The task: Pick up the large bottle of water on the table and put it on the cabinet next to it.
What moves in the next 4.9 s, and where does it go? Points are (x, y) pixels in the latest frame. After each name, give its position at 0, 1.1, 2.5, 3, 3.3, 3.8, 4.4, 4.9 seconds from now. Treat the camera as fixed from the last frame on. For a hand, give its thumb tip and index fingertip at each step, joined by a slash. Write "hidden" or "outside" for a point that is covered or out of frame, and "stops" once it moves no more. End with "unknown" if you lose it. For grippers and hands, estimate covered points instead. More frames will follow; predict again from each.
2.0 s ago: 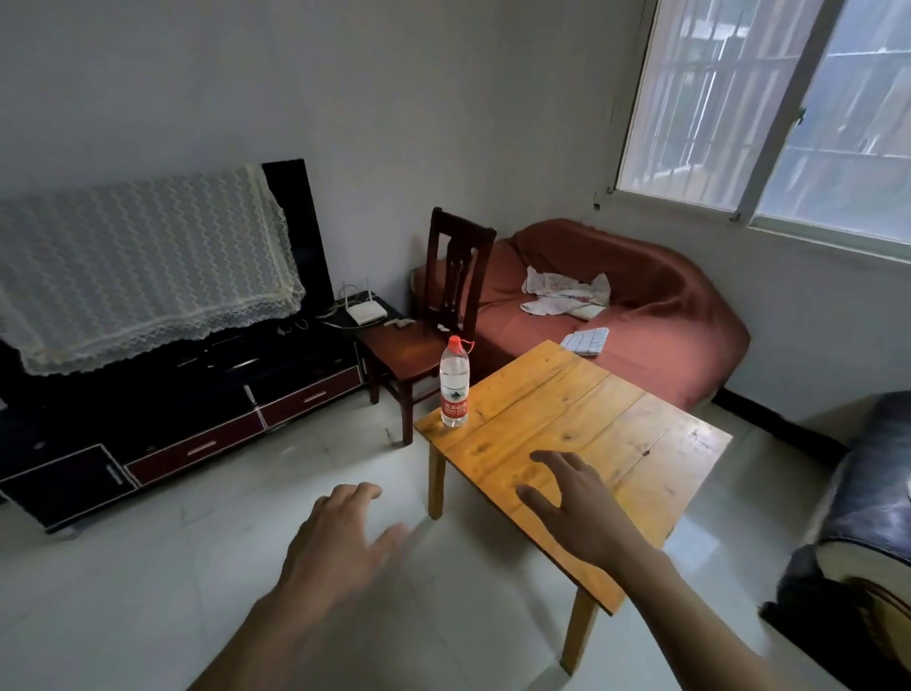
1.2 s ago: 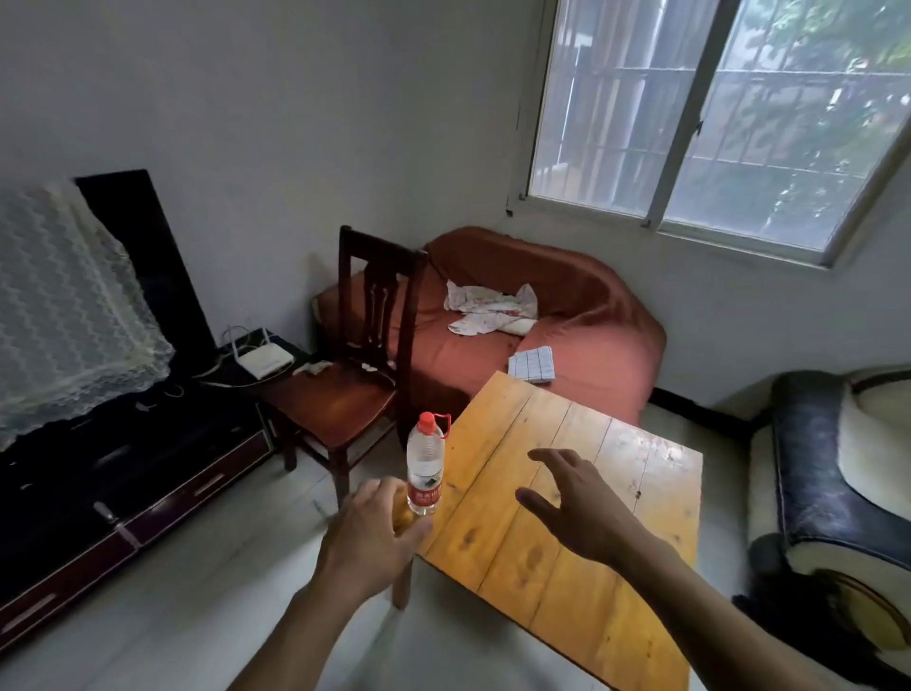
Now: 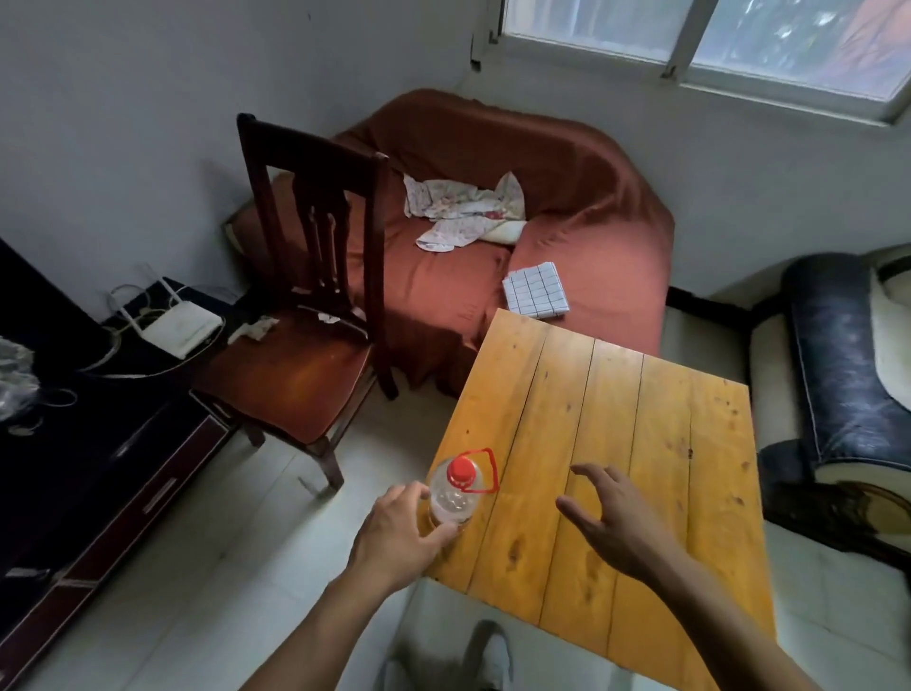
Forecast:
large water bottle with red cap and handle: (455, 494) (459, 491) (469, 416) (486, 243) (512, 240) (610, 219) (691, 244) (779, 262)
left hand: (457, 518)/(432, 491) (479, 510)/(447, 459) (495, 438)/(464, 380) (535, 275)/(481, 191) (559, 262)/(519, 177) (677, 241)/(630, 158) (767, 264)/(707, 192) (830, 293)/(800, 205)
right hand: (554, 497)/(569, 460) (516, 573)/(530, 552) (535, 471)/(549, 452) (602, 337)/(620, 309) (626, 316)/(644, 289) (687, 309)/(657, 326) (744, 341)/(682, 360) (827, 411)/(748, 403)

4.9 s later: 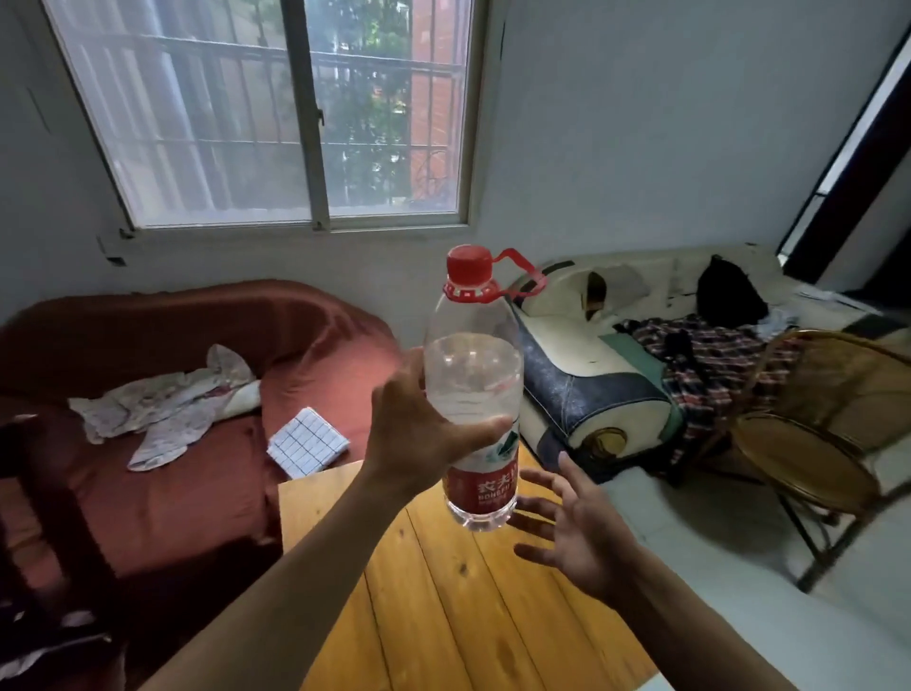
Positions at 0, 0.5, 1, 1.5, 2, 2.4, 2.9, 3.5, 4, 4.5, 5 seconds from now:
large water bottle with red cap and handle: (475, 392) (792, 472) outside outside outside outside outside outside outside hidden hidden
left hand: (514, 417)/(464, 356) (872, 540)/(776, 416) outside outside outside outside unknown
right hand: (555, 457)/(517, 474) (847, 572)/(752, 573) outside outside outside outside unknown

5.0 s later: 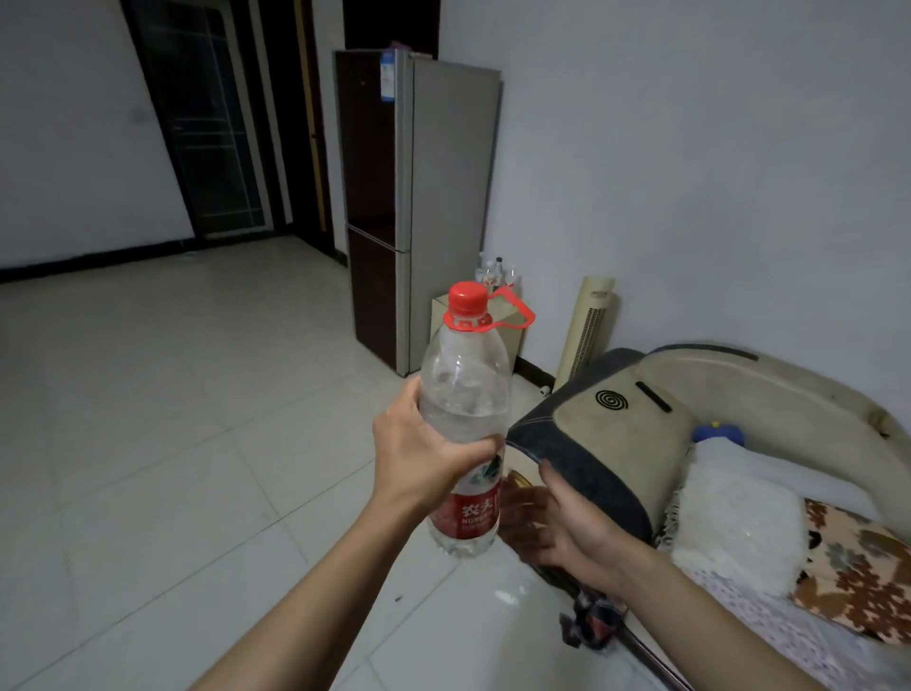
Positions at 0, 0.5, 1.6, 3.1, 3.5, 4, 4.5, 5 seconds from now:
large water bottle with red cap and handle: (465, 422) (464, 310) (422, 229) (467, 195) (484, 195) (485, 191) (482, 194) (472, 214)
left hand: (503, 441)/(456, 387) (487, 320)/(460, 292) (434, 232)/(422, 220) (473, 196)/(467, 190) (489, 198)/(483, 193) (492, 193)/(485, 189) (487, 197)/(481, 194) (479, 221)/(470, 210)
right hand: (536, 462)/(499, 507) (501, 353)/(477, 381) (457, 255)/(445, 275) (487, 218)/(476, 231) (500, 216)/(487, 228) (502, 213)/(492, 225) (498, 215)/(489, 226) (498, 225)/(495, 235)

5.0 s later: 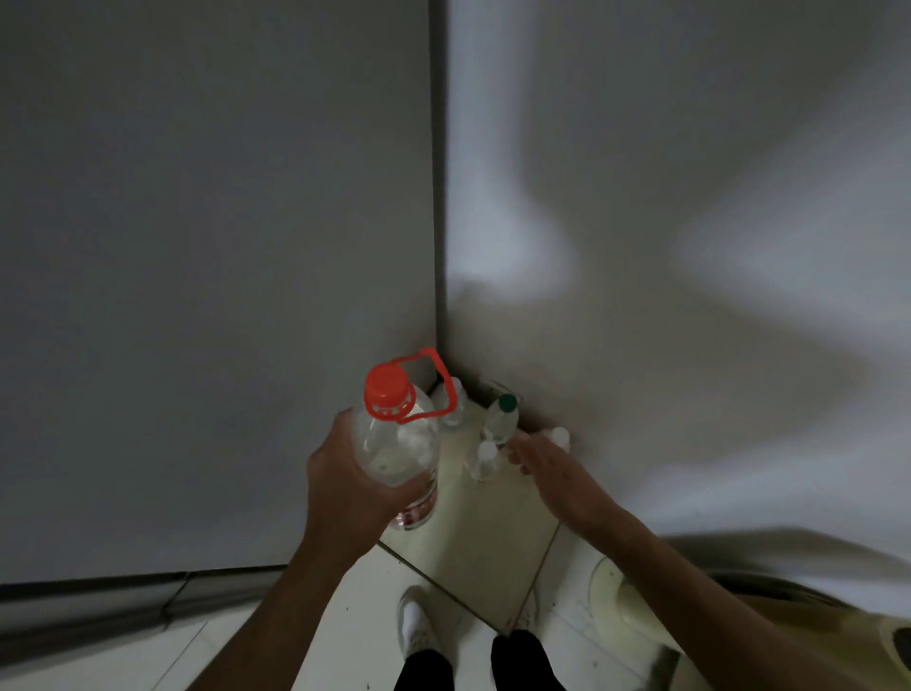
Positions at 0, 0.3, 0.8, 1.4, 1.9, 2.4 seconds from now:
large water bottle with red cap and handle: (399, 446) (395, 448) (412, 434) (429, 431) stops
left hand: (438, 480)/(386, 422) (428, 482)/(385, 425) (437, 465)/(403, 415) (451, 456)/(423, 411) (444, 447)/(419, 404) (454, 449)/(413, 412)
right hand: (522, 438)/(509, 462) (492, 463)/(494, 442) (489, 474)/(503, 447) (494, 483)/(513, 461) (492, 484)/(511, 463) (487, 487)/(508, 465)

